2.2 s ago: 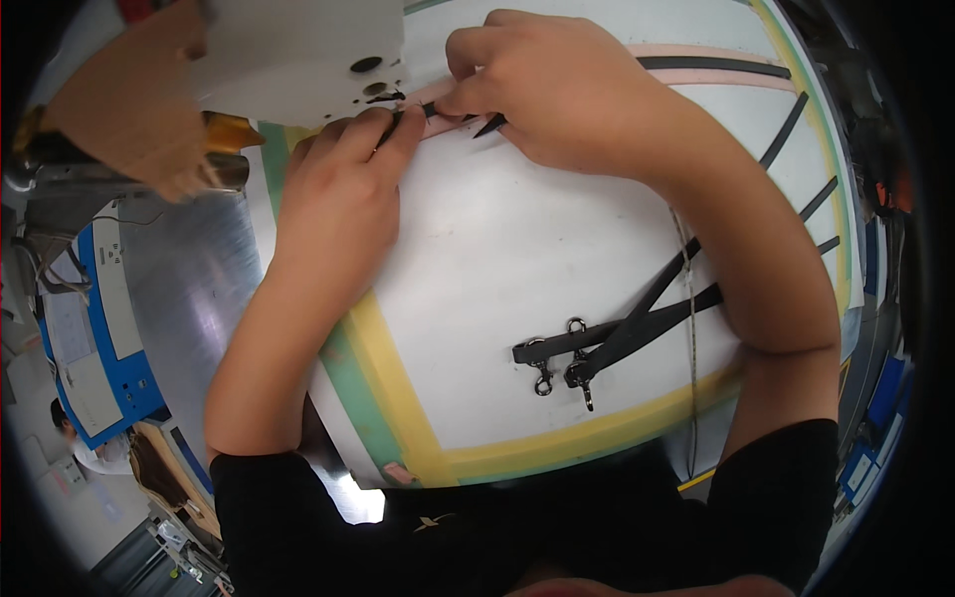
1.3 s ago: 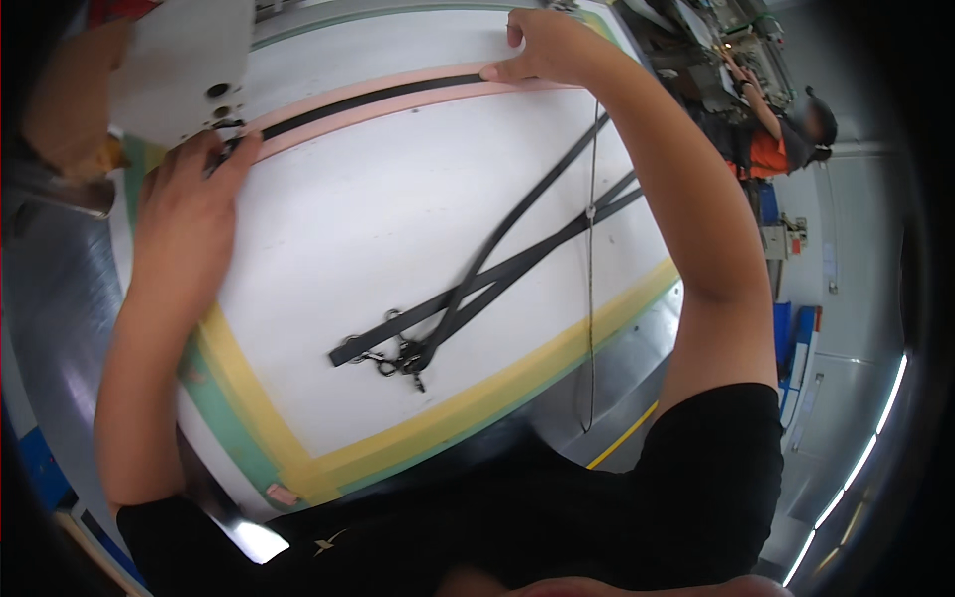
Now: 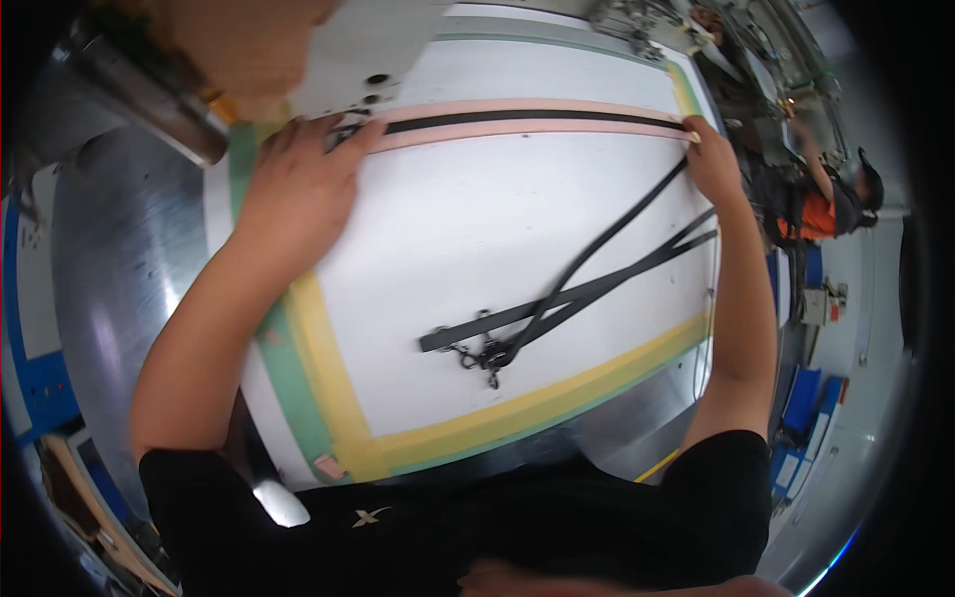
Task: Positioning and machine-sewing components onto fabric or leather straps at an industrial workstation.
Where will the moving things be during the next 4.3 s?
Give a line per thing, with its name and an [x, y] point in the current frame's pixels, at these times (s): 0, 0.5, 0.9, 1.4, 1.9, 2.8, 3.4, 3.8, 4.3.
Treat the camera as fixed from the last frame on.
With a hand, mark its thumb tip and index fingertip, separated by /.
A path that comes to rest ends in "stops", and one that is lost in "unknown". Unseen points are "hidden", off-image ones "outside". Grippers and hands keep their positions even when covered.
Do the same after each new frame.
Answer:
black strap with metal clasp: [537, 115] [507, 113] [535, 116] stops
white sewing template with taped edges: [507, 239] [498, 238] [487, 249] [475, 258] [479, 255] [482, 256] stops
black thread snips: hidden hidden [435, 168] [421, 172] stops
left hand: [338, 170]/[372, 120] [336, 168]/[355, 129] [344, 207]/[355, 173] [368, 194]/[348, 120] [369, 203]/[353, 138] stops
right hand: [694, 145]/[687, 123] [528, 115]/[514, 90] [439, 165]/[407, 139] [434, 161]/[405, 148] [436, 159]/[413, 148] [434, 150]/[423, 151] [433, 154]/[427, 153] [432, 153]/[422, 149] [431, 154]/[420, 148]

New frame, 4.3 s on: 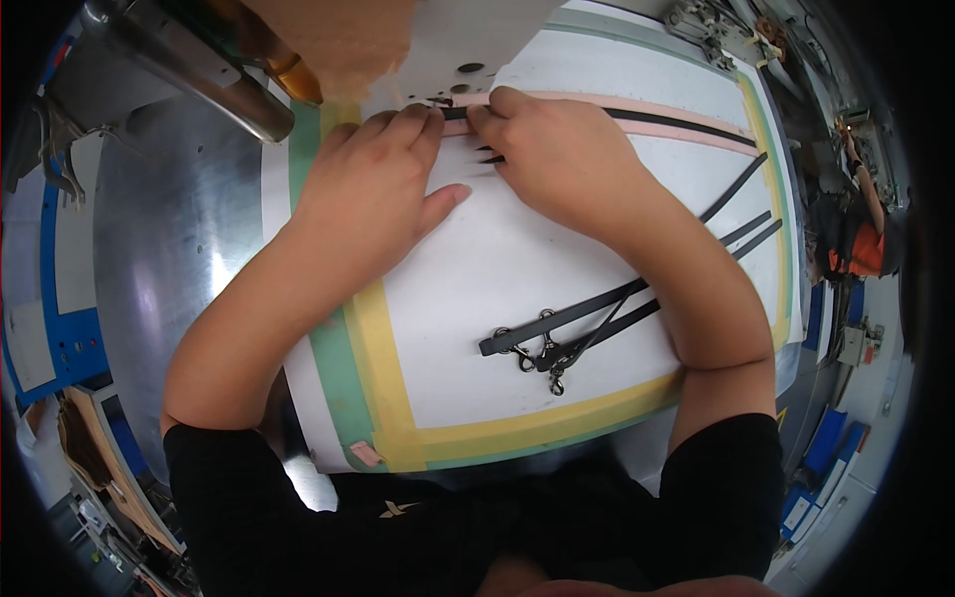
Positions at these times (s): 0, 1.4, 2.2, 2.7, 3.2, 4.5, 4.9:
black strap with metal clasp: [618, 113] [633, 113] [591, 105] [592, 102] [587, 103] [511, 101] [534, 95]
white sewing template with taped edges: [552, 254] [566, 232] [571, 233] [586, 226] [595, 219] [559, 242] [573, 239]
black thread snips: [492, 157] [570, 142] [648, 142] [633, 141] [685, 144] [665, 144] [675, 144]
left hand: [447, 191]/[430, 119] [489, 181]/[455, 117] [533, 185]/[488, 103] [601, 185]/[567, 104] [596, 186]/[564, 102] [629, 182]/[605, 106] [656, 177]/[630, 112]
right hand: [508, 144]/[496, 136] [592, 142]/[576, 117] [664, 146]/[642, 116] [652, 139]/[632, 117] [698, 149]/[675, 122] [679, 146]/[666, 129] [691, 145]/[673, 125]

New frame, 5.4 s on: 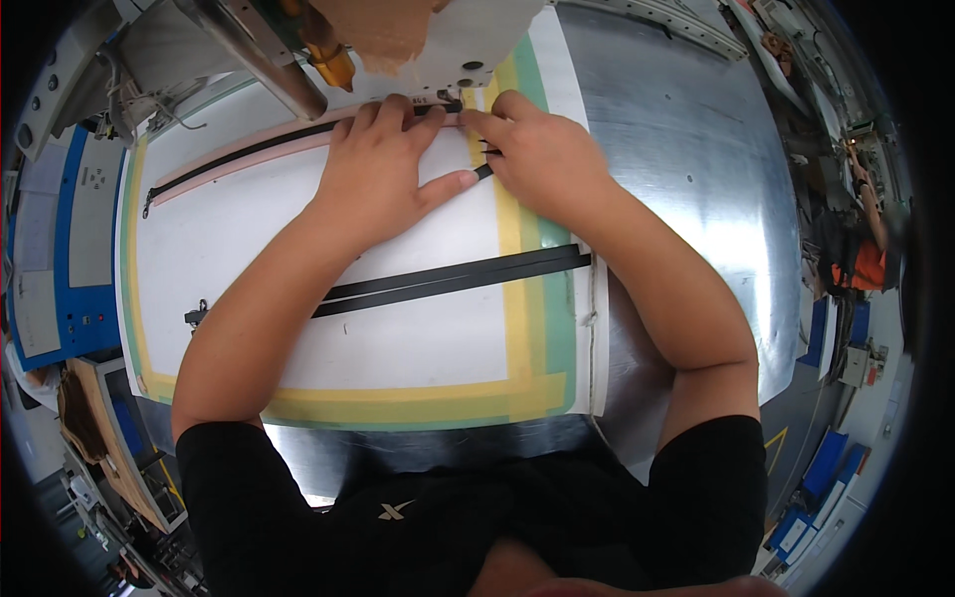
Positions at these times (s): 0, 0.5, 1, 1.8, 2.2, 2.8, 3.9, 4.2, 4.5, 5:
black strap with metal clasp: [291, 136] [294, 133] [315, 127] [306, 132] [332, 116] [334, 119] [569, 105] [579, 104] [568, 103] [575, 106]
white sewing template with taped edges: [343, 246] [327, 239] [348, 237] [343, 242] [361, 218] [361, 226] [526, 220] [521, 230] [504, 234] [505, 238]
black thread snips: [491, 148] [484, 144] [539, 122] [502, 106] [566, 71] [528, 118] [619, 125] [487, 124] [480, 130] [458, 144]
left hand: [457, 178]/[435, 113] [300, 187]/[284, 141] [207, 209]/[195, 169] [208, 206]/[195, 170] [204, 192]/[187, 170] [227, 186]/[198, 165] [437, 183]/[424, 114] [419, 172]/[403, 110] [381, 157]/[375, 108] [412, 162]/[394, 107]
right hand: [495, 153]/[474, 120] [495, 146]/[468, 117] [551, 145]/[531, 106] [512, 127]/[511, 98] [559, 88]/[554, 62] [555, 127]/[535, 111] [624, 112]/[619, 109] [510, 129]/[504, 116] [505, 132]/[498, 115] [485, 142]/[468, 111]

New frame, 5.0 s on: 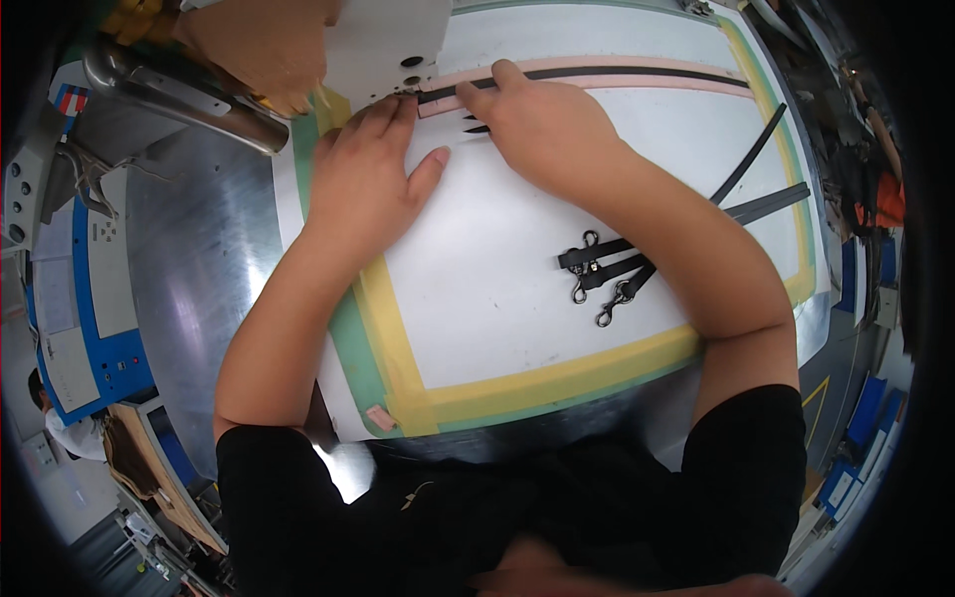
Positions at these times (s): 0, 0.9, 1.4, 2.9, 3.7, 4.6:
black strap with metal clasp: [594, 70] [580, 70] [578, 70] [615, 66] [570, 64] [581, 60]
white sewing template with taped edges: [545, 216] [543, 211] [541, 216] [553, 189] [581, 189] [600, 182]
black thread snips: [479, 125] [485, 125] [487, 124] [557, 92] [602, 88] [620, 85]
left hand: [434, 151]/[405, 97] [441, 151]/[406, 98] [439, 151]/[407, 98] [442, 142]/[416, 90] [493, 127]/[461, 79] [585, 113]/[552, 62]
right hand: [508, 120]/[483, 89] [508, 119]/[482, 85] [514, 118]/[486, 86] [576, 93]/[545, 77] [624, 91]/[590, 72] [647, 89]/[614, 69]

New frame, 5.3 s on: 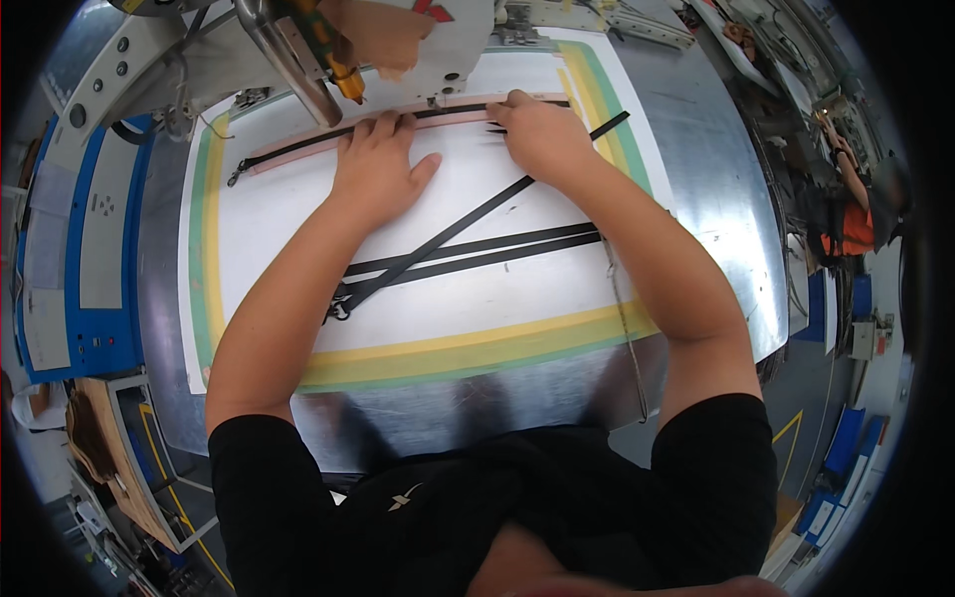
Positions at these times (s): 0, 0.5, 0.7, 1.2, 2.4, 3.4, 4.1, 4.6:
black strap with metal clasp: [416, 115] [363, 126] [356, 126] [332, 134] [299, 143] [293, 278] [294, 287] [271, 301]
white sewing template with taped edges: [418, 212] [398, 219] [392, 219] [371, 222] [361, 224] [340, 232] [321, 233] [325, 282]
black thread snips: [498, 128] [521, 124] [528, 123] [495, 127] [479, 138] [470, 136] [477, 140] [503, 184]
left hand: [430, 159]/[407, 119] [456, 160]/[429, 116] [455, 160]/[426, 115] [463, 162]/[430, 116] [180, 188]/[168, 195] [188, 412]/[198, 410] [187, 397]/[181, 394] [262, 342]/[256, 336]
right hand: [521, 129]/[497, 115] [540, 124]/[513, 110] [548, 125]/[519, 110] [514, 126]/[484, 111] [499, 143]/[477, 126] [478, 150]/[471, 124] [486, 151]/[477, 132] [515, 197]/[501, 171]

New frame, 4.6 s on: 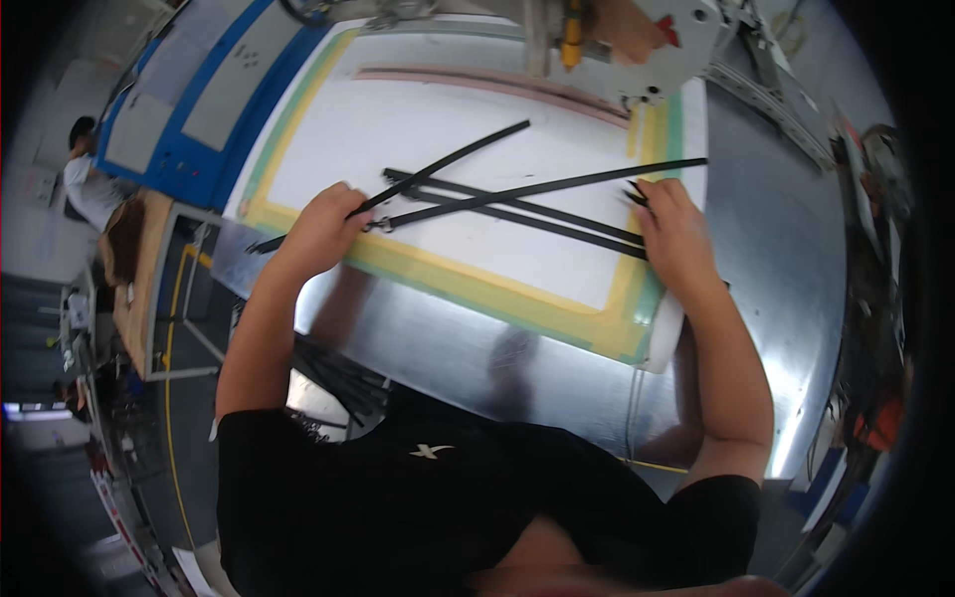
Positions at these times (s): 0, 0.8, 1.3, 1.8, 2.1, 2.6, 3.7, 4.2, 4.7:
black strap with metal clasp: [394, 190] [163, 330] hidden hidden hidden hidden hidden hidden hidden
black strap with metal clasp: [537, 188] [537, 188] [537, 188] [537, 188] [537, 188] [537, 188] [655, 226] [699, 218] [714, 209]
white sewing template with taped edges: [455, 172] [455, 172] [455, 172] [455, 172] [455, 172] [455, 172] [455, 172] [638, 223] [663, 242]
black thread snips: [639, 196] [663, 194] [665, 198] [660, 192] [665, 199] [653, 208] [664, 239] [650, 210] [660, 194]
left hand: [365, 219]/[362, 212] [148, 319]/[154, 321] [303, 380]/[301, 366] [333, 372]/[327, 386] [317, 341]/[322, 349] [296, 242]/[294, 245] [536, 200]/[530, 191] [602, 175]/[589, 175] [608, 165]/[607, 115]
right hand: [643, 211]/[641, 184] [660, 197]/[659, 174] [664, 202]/[663, 179] [658, 196]/[656, 171] [661, 202]/[660, 177] [649, 209]/[651, 204] [668, 238]/[664, 224] [652, 202]/[643, 183] [668, 186]/[652, 165]

